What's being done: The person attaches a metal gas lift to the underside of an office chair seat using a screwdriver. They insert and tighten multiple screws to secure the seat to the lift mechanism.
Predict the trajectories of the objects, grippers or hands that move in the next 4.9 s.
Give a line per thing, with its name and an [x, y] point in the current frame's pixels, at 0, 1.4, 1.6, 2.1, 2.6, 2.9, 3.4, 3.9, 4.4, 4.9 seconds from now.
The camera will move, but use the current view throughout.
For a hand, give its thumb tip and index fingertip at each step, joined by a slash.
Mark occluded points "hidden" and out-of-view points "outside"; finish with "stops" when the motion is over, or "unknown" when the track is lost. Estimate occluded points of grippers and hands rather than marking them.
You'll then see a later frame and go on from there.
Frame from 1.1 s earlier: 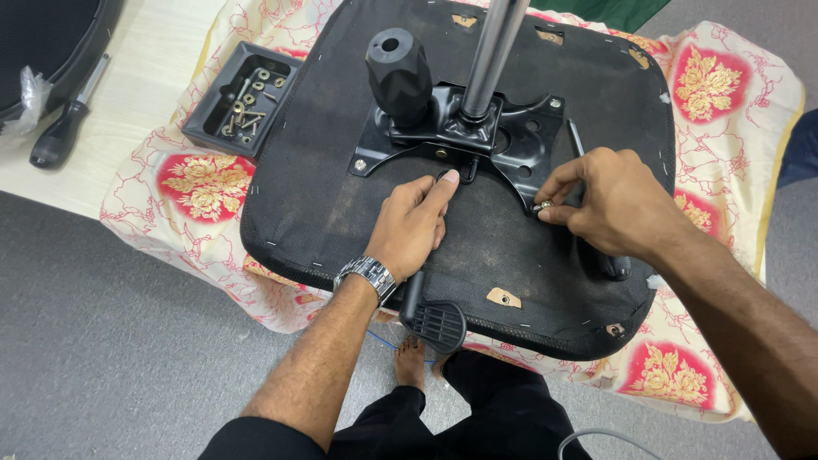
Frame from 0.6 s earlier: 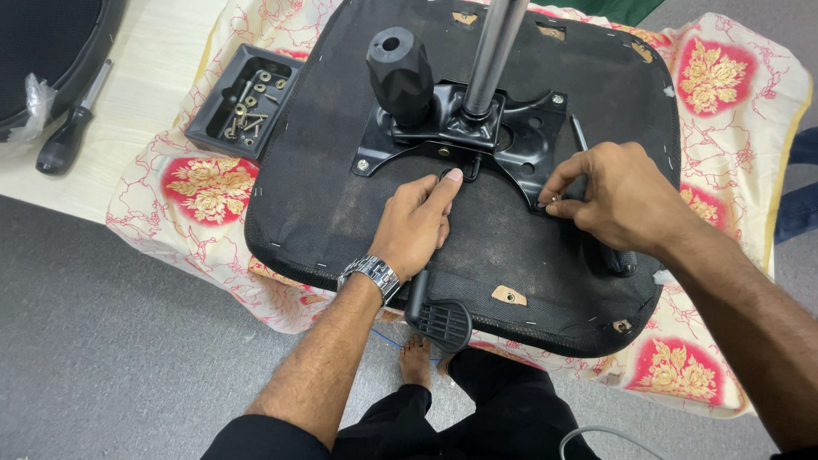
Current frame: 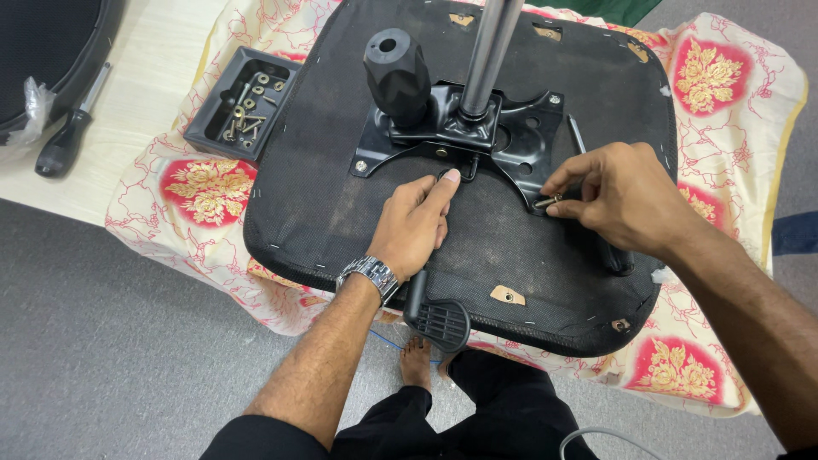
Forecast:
black-handled screwdriver: [591, 194] [595, 194] [620, 181] [683, 143] [628, 151] [617, 141] [597, 143] [597, 139] [598, 141] [608, 136]
left hand: [456, 173]/[443, 219] [453, 175]/[439, 225] [456, 178]/[443, 211] [540, 213]/[532, 202] [538, 208]/[530, 205] [538, 206]/[531, 205] [540, 206]/[532, 207] [543, 207]/[531, 205] [545, 207]/[531, 207] [544, 208]/[537, 203]
right hand: [558, 216]/[556, 196] [576, 225]/[622, 212] [630, 204]/[640, 196] [696, 131]/[718, 122] [635, 146]/[664, 139] [627, 133]/[662, 125] [608, 145]/[668, 150] [656, 131]/[656, 123] [635, 149]/[644, 134] [639, 142]/[638, 113]

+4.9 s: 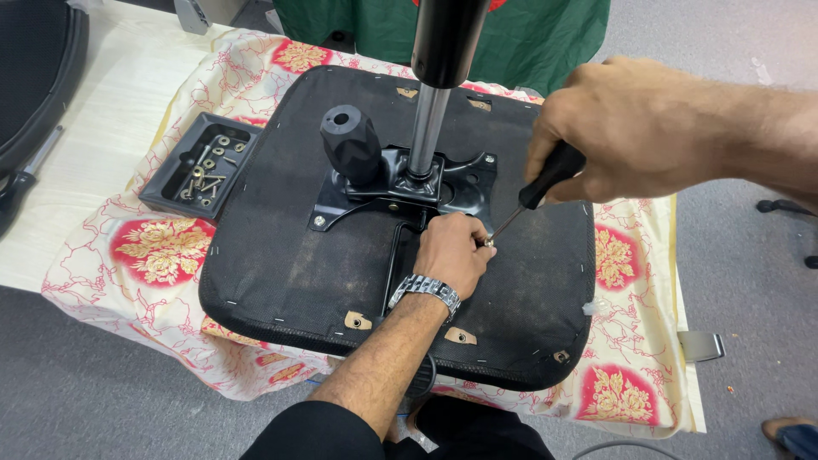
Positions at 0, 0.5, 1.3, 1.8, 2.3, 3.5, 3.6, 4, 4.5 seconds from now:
black-handled screwdriver: [536, 190] [517, 203] [535, 217] [552, 210] [538, 201] [571, 237] [567, 237] [550, 241] [549, 241]
left hand: [493, 251]/[486, 247] [495, 254]/[488, 249] [495, 256]/[490, 244] [493, 254]/[489, 246] [493, 254]/[486, 248] [513, 268]/[489, 236] [495, 257]/[489, 253] [510, 267]/[485, 230] [509, 257]/[475, 239]
right hand: [560, 195]/[558, 172] [538, 204]/[534, 188] [552, 215]/[588, 216] [561, 213]/[589, 195] [544, 196]/[588, 186] [589, 247]/[583, 259] [581, 246]/[577, 258] [564, 252]/[556, 259] [562, 252]/[554, 259]

